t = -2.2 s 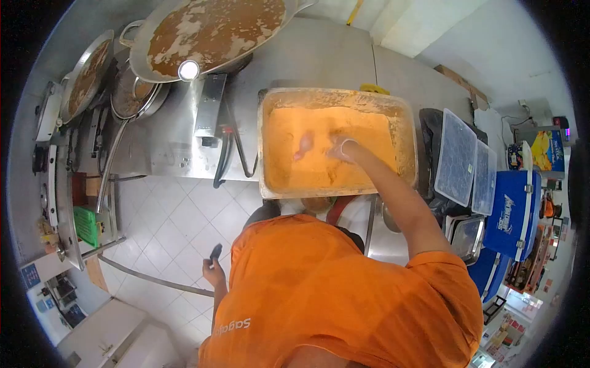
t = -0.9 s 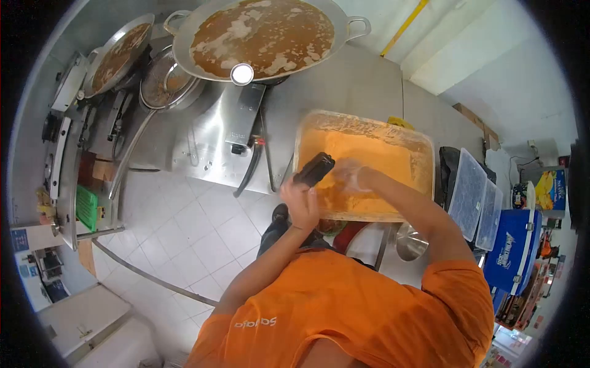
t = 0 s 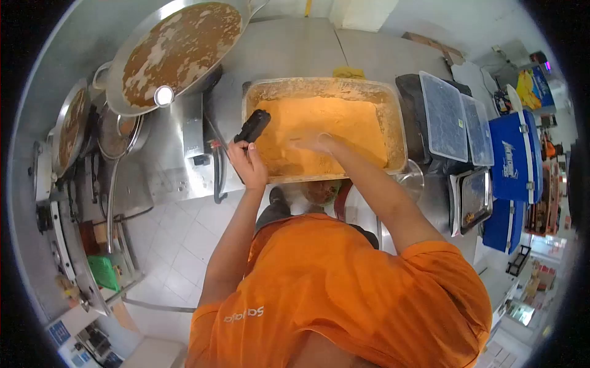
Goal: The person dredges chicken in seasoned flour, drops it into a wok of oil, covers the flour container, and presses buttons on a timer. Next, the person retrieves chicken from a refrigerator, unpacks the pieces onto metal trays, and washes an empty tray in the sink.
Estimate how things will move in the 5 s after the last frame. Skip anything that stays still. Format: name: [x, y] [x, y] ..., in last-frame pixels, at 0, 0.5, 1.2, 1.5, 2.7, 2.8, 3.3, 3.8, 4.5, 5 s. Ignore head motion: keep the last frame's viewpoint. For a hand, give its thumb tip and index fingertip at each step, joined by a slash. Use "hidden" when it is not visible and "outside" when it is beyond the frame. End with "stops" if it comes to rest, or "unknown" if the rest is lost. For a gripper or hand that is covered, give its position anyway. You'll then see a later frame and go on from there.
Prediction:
black handheld device: [253, 127] [255, 130] [255, 130] [253, 131] [248, 139] [247, 140] [248, 140] [252, 135] [256, 132] [257, 132]
right hand: [292, 153]/[298, 140] [288, 154]/[280, 140] [311, 159]/[293, 144] [297, 152]/[289, 141] [293, 149]/[290, 137] [292, 144]/[295, 131] [303, 148]/[295, 134] [310, 149]/[305, 130] [333, 136]/[342, 113] [296, 152]/[283, 141]

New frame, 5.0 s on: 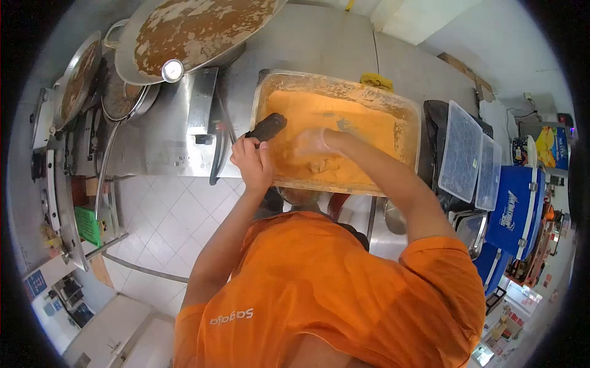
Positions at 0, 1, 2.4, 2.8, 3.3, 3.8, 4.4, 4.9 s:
chicken drumstick: [317, 167] [317, 167] [317, 167] [317, 167] [317, 167] [317, 167] [317, 167] [383, 199]
chicken piece: [322, 147] [322, 147] [322, 147] [322, 147] [322, 147] [322, 147] [322, 147] [367, 173]
right hand: [303, 154]/[293, 139] [302, 148]/[300, 138] [299, 156]/[296, 147] [304, 142]/[304, 127] [320, 157]/[320, 146] [309, 142]/[308, 140] [313, 169]/[310, 165] [331, 134]/[326, 127]

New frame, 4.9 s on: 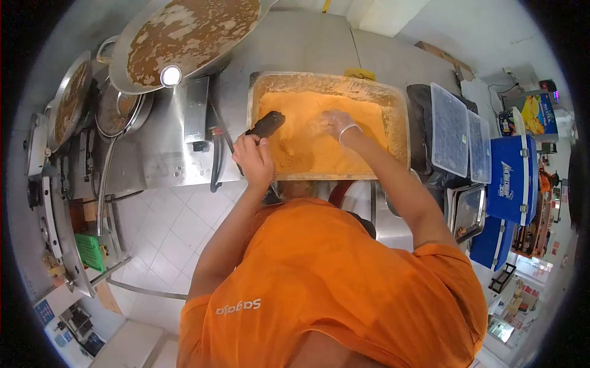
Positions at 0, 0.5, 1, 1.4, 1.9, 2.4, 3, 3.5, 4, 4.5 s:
black handheld device: [267, 125] [271, 125] [274, 126] [280, 126] [279, 126] [279, 125] [277, 125] [271, 125] stops
chicken drumstick: [344, 162] [388, 181] [424, 198] [391, 196] [388, 195] [397, 194] [423, 201] [327, 131] [309, 130] hidden
chicken piece: [352, 151] [390, 169] [423, 187] [392, 187] [390, 187] [401, 187] [426, 192] [325, 120] [310, 117] hidden
right hand: [324, 126]/[319, 120] [366, 130]/[365, 130] [429, 196]/[431, 188] [398, 204]/[399, 192] [395, 196]/[397, 190] [405, 188]/[407, 184] [425, 200]/[428, 192] [346, 126]/[348, 115] [330, 156]/[338, 154] [280, 158]/[289, 156]

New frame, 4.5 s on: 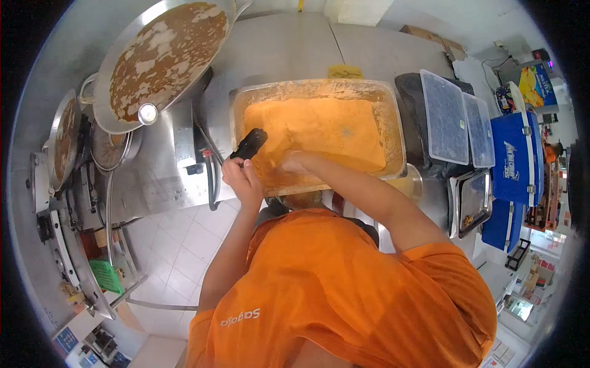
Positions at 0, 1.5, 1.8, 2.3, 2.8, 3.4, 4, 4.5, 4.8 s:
black handheld device: [250, 144] [249, 144] [249, 144] [244, 145] [196, 198] [227, 266] [227, 252] [223, 253] [223, 254]
left hand: [247, 161]/[244, 163] [247, 161]/[242, 161] [247, 161]/[242, 161] [243, 163]/[238, 163] [200, 216]/[201, 216] [229, 271]/[228, 274] [228, 257]/[227, 260] [224, 261]/[224, 263] [224, 262]/[224, 264]
right hand: [272, 172]/[281, 168] [301, 176]/[289, 161] [280, 148]/[277, 132] [280, 156]/[276, 152] [269, 173]/[251, 150] [284, 163]/[276, 146] [278, 169]/[275, 160] [270, 161]/[267, 152] [269, 159]/[273, 161]

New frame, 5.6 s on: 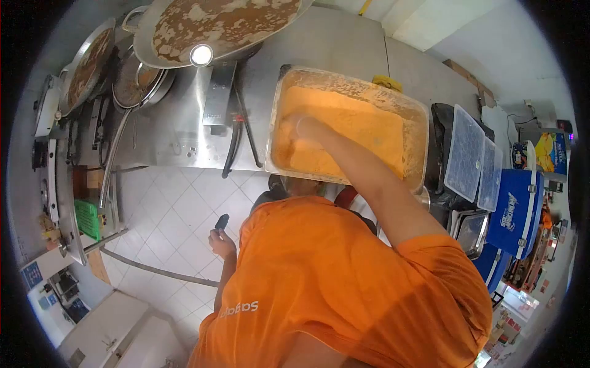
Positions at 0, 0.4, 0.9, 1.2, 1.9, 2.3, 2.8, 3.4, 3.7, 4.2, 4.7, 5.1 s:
right hand: [293, 137]/[292, 125] [317, 139]/[315, 138] [319, 142]/[322, 143] [321, 142]/[324, 144] [304, 154]/[297, 140] [304, 142]/[306, 139] [300, 160]/[299, 146] [300, 137]/[302, 133] [291, 141]/[293, 141] [308, 141]/[307, 135] [307, 136]/[307, 134] [307, 146]/[302, 130]

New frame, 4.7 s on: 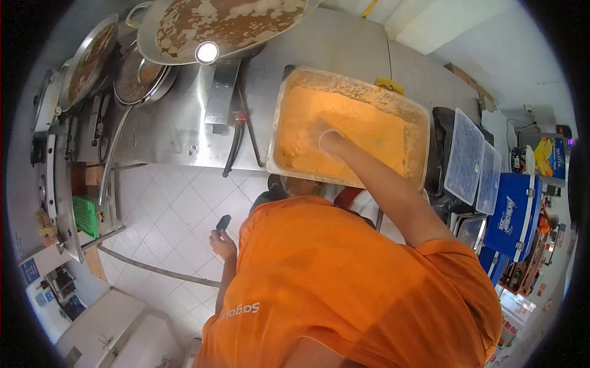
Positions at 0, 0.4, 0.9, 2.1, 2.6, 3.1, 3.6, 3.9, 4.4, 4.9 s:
chicken drumstick: [293, 154] [293, 154] [293, 154] hidden [304, 143] [301, 141] [334, 140] [314, 141] [314, 137] [307, 138]
chicken piece: hidden [314, 138] [311, 121] [242, 24] hidden hidden hidden hidden hidden hidden
right hand: [309, 137]/[309, 135] [309, 146]/[305, 131] [314, 129]/[309, 123] [318, 57]/[324, 54] [309, 150]/[310, 130] [314, 157]/[299, 141] [331, 149]/[332, 144] [311, 149]/[315, 144] [316, 141]/[314, 122] [307, 145]/[307, 143]

